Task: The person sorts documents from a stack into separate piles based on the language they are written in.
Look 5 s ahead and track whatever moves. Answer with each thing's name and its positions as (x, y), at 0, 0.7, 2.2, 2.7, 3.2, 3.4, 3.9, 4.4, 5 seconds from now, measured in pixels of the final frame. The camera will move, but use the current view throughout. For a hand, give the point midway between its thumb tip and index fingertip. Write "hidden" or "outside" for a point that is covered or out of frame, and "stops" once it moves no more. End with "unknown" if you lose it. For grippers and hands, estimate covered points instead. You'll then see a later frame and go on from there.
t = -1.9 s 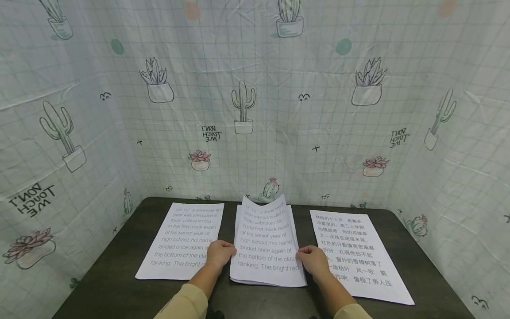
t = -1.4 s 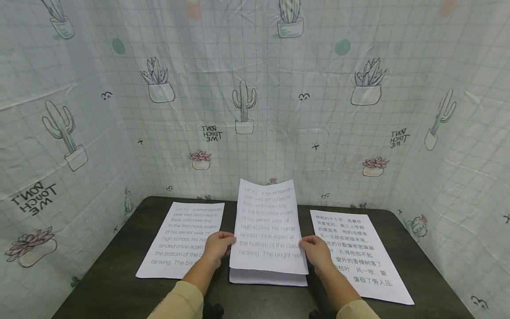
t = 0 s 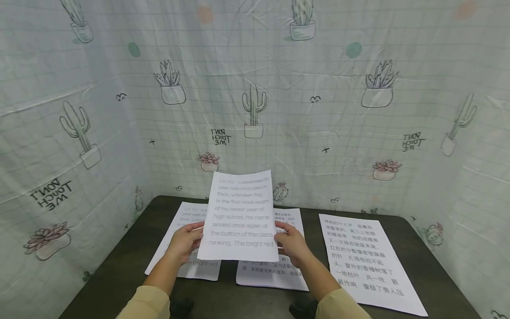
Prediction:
sheet with English text: (240, 214) (220, 215) (194, 231) (193, 237) stops
left hand: (213, 228) (193, 226) (168, 237) (167, 241) (166, 244) (166, 243) (168, 236) (187, 227) (219, 226)
right hand: (283, 229) (264, 228) (234, 242) (232, 248) (231, 252) (230, 252) (230, 248) (241, 236) (263, 229)

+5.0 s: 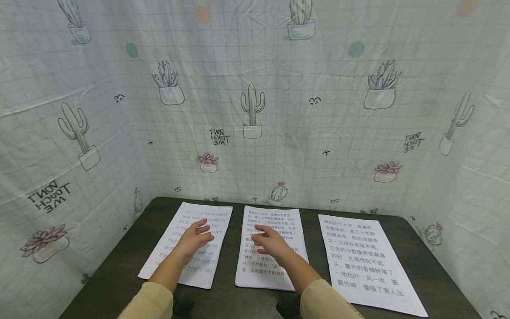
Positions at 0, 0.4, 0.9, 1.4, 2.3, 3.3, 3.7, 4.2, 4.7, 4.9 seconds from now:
sheet with small Chinese text: (273, 245) (273, 245) (273, 245) (273, 245) (273, 245) (273, 247) (273, 247) (272, 246) (272, 238) (272, 235)
left hand: (219, 227) (230, 227) (242, 228) (247, 229) (246, 243) (251, 251) (250, 251) (249, 249) (249, 245) (249, 242)
right hand: (262, 230) (279, 227) (303, 228) (317, 231) (320, 250) (313, 259) (313, 261) (312, 259) (313, 253) (313, 249)

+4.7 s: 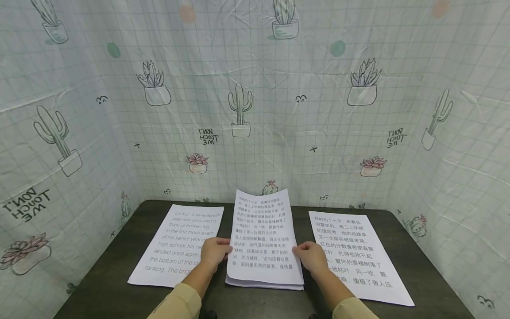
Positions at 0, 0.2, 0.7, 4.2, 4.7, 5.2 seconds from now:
sheet with small Chinese text: (264, 237) (264, 233) (265, 223) (357, 249) (357, 253) (355, 254)
left hand: (241, 245) (241, 242) (242, 235) (335, 259) stops
right hand: (304, 250) (304, 246) (307, 234) (405, 260) stops

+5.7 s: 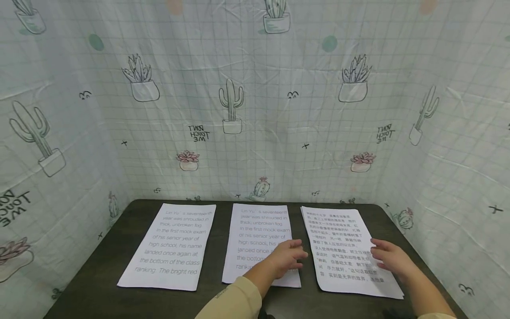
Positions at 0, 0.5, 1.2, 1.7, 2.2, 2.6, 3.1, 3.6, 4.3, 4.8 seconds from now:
sheet with English text: (261, 242) (261, 242) (261, 242) (261, 242) (261, 242) (262, 245) (262, 244) (261, 241) (263, 229) (263, 224)
left hand: (312, 247) (287, 237) (249, 232) (233, 234) (236, 243) (240, 248) (240, 247) (239, 245) (239, 236) (238, 231)
right hand: (378, 244) (352, 236) (317, 234) (307, 237) (305, 245) (302, 250) (302, 250) (302, 247) (303, 241) (304, 233)

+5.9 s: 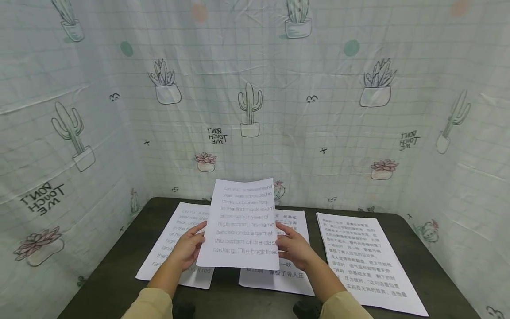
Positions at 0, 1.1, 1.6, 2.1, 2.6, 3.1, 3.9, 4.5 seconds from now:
sheet with English text: (241, 222) (201, 225) (194, 229) (193, 237) (193, 241) stops
left hand: (215, 229) (177, 231) (170, 235) (167, 238) (167, 241) (167, 238) (189, 226) (218, 230)
right hand: (285, 231) (244, 235) (237, 240) (231, 246) (230, 251) (229, 253) (235, 239) (273, 226)

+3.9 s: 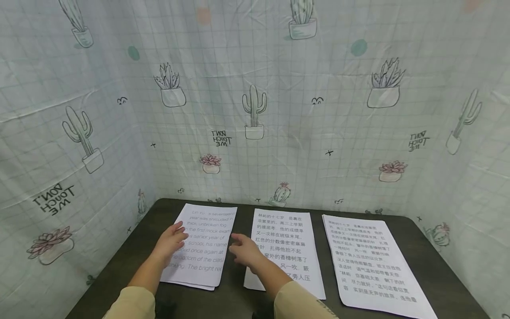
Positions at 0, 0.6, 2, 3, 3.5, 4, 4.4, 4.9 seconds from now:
left hand: (194, 227) (222, 231) (254, 238) (258, 249) (260, 253) (258, 254) (258, 252) (257, 249)
right hand: (240, 240) (278, 228) (332, 245) (327, 259) (321, 261) (321, 262) (321, 261) (320, 257)

